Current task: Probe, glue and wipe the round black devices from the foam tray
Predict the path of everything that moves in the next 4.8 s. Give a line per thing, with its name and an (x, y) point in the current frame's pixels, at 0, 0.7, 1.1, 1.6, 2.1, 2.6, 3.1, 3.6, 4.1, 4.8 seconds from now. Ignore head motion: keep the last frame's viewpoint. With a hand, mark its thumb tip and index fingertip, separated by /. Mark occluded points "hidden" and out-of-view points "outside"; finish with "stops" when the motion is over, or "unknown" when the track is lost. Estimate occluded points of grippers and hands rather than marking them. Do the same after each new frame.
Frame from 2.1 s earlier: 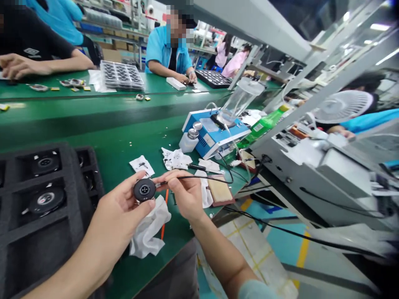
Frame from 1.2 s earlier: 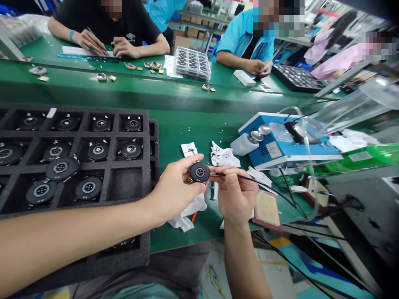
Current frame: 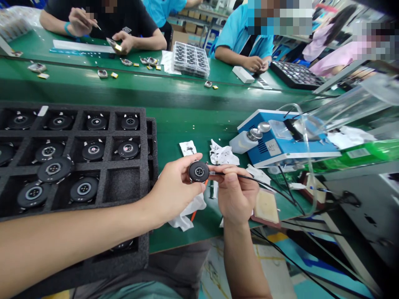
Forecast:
thin black cable probe: (232, 174) (233, 175) (233, 175) (234, 174) (238, 171) (244, 171) stops
left hand: (208, 188)/(203, 155) (209, 188)/(204, 155) (208, 187)/(203, 155) (209, 187)/(203, 155) (215, 181)/(201, 152) (219, 181)/(202, 151) stops

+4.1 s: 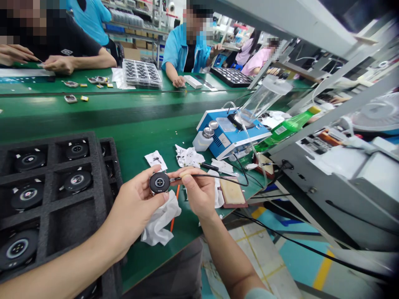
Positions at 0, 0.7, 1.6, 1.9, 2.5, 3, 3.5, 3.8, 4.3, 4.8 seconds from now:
left hand: (178, 190)/(162, 165) (178, 191)/(162, 166) (173, 195)/(163, 167) (174, 194)/(163, 167) (176, 192)/(162, 166) (177, 191)/(162, 167) (176, 193)/(162, 167) (173, 196)/(163, 168) stops

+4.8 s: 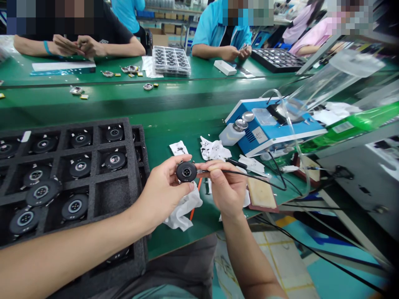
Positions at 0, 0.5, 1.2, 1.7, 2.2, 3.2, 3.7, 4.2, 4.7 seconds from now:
thin black cable probe: (221, 171) (222, 171) (222, 172) (221, 172) (249, 206) (224, 207) stops
glue syringe with black tip: (209, 186) (209, 186) (209, 186) (209, 186) (209, 186) (228, 143) (280, 153) (257, 161) (250, 163)
right hand: (213, 171)/(210, 171) (213, 170)/(209, 171) (211, 173)/(208, 174) (211, 173)/(208, 173) (238, 205)/(231, 198) (229, 140)/(226, 139) (395, 119)/(303, 161) (339, 132)/(278, 182) (326, 134)/(273, 183)

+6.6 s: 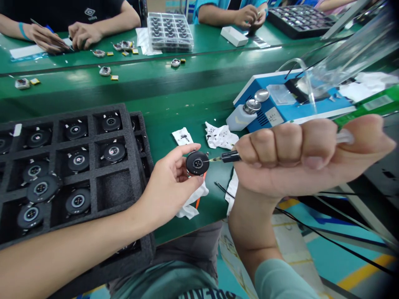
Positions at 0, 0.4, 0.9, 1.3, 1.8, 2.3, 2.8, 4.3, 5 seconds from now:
round black device: (198, 163) (198, 164) (205, 161) outside (9, 206) outside outside stops
round black device: (44, 189) (44, 189) (44, 189) (44, 189) (44, 189) (40, 197) (147, 186) (130, 163) (111, 157)
glue syringe with black tip: (281, 147) (298, 131) (243, 134) (233, 150) (223, 165) stops
white wipe with black stains: (183, 136) (183, 136) (183, 136) (183, 136) (183, 136) (183, 136) (183, 136) (185, 139) (158, 162)
left hand: (210, 179)/(202, 148) (210, 183)/(203, 149) (222, 196)/(210, 153) outside (11, 230)/(2, 195) outside (142, 241)/(143, 167) (133, 187)/(129, 151) (126, 182)/(115, 148)

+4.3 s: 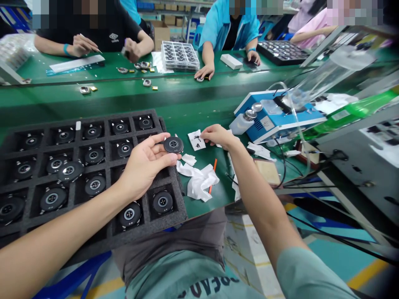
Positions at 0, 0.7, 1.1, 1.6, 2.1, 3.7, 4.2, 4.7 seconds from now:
round black device: (173, 145) (162, 139) (162, 138) (164, 139) (178, 150) hidden (174, 156) (176, 161)
white wipe with black stains: (196, 140) (184, 151) (180, 154) (191, 155) (196, 139) (170, 140) (181, 150) (181, 153)
left hand: (181, 157)/(172, 137) (178, 152)/(164, 133) (178, 156)/(162, 133) (179, 153)/(164, 132) (188, 166)/(176, 140) unknown
right hand: (199, 138)/(202, 140) (194, 147)/(195, 152) (188, 159)/(187, 155) (201, 156)/(202, 154) (204, 140)/(198, 134) (184, 151)/(174, 143) (183, 158)/(174, 154) (184, 154)/(179, 154)

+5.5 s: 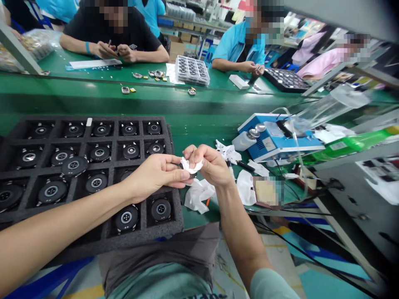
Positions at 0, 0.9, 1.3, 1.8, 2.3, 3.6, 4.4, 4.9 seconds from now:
round black device: (187, 170) (188, 166) (187, 166) (179, 161) (181, 155) (182, 155) (182, 155) (181, 158)
white wipe with black stains: (191, 165) (218, 155) (206, 158) (196, 162) (247, 143) (236, 150) stops
small folded white wipe: hidden hidden hidden hidden hidden hidden (224, 160) (254, 130)
left hand: (197, 175)/(194, 167) (193, 181)/(190, 156) (193, 182)/(189, 155) (190, 176)/(179, 152) (193, 170)/(180, 147) stops
right hand: (198, 161)/(194, 164) (222, 151)/(219, 148) (210, 158)/(206, 153) (196, 160)/(190, 157) (254, 137)/(248, 137) (233, 157)/(226, 153) (225, 156)/(213, 158) (263, 128)/(258, 127)

